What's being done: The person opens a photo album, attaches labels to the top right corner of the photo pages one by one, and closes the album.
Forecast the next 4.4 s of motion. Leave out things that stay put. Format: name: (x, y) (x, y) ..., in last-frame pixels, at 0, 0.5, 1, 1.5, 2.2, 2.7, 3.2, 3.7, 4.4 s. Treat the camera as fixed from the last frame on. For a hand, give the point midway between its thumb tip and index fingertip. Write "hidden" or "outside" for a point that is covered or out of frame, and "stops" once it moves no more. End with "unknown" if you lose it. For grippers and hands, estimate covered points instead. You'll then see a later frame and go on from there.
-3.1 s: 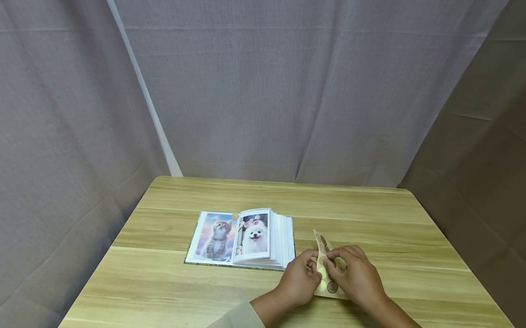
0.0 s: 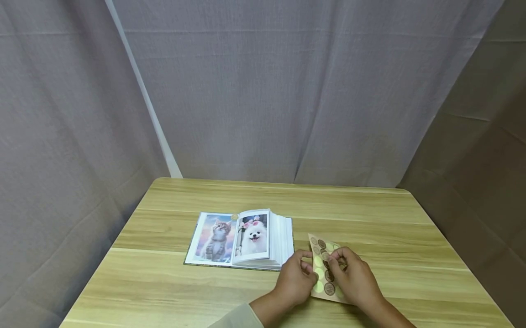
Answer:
round brown sticker: (325, 263) (325, 264) (325, 265) (325, 264) (325, 256) (322, 255) (319, 250) (314, 246) (307, 240)
left hand: (323, 264) (323, 267) (323, 273) (322, 274) (322, 274) (306, 265) (289, 264) (276, 259) (280, 265)
right hand: (338, 258) (338, 259) (337, 259) (337, 257) (335, 251) (333, 249) (328, 246) (324, 244) (319, 240)

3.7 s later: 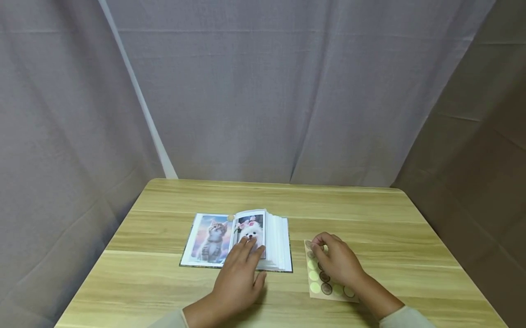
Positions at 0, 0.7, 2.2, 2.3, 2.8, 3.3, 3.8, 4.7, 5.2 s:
round brown sticker: (310, 246) (303, 240) (289, 227) (288, 227) (285, 224) (281, 223) (279, 222) (273, 219) (271, 217)
right hand: (320, 243) (315, 239) (301, 225) (300, 224) (298, 222) (294, 221) (291, 220) (285, 217) (283, 216)

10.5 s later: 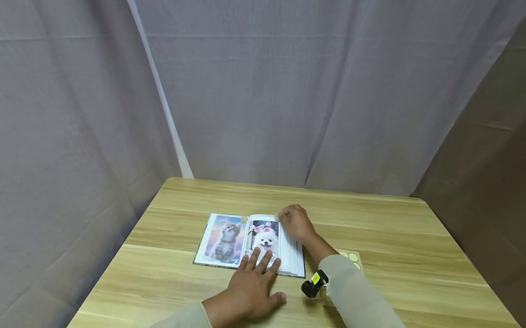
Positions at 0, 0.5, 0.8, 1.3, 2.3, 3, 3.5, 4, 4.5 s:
right hand: (290, 215) (287, 218) (286, 216) (283, 222) (297, 236) (297, 247) (293, 252) (291, 257) (291, 257)

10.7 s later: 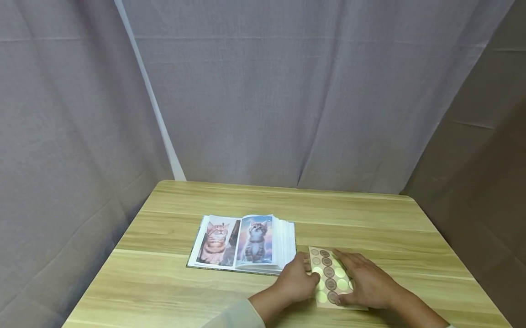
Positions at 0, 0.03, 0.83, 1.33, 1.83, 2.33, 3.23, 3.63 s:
right hand: (341, 271) (341, 271) (339, 270) (336, 259) (335, 260) (335, 261) (339, 266) (338, 267)

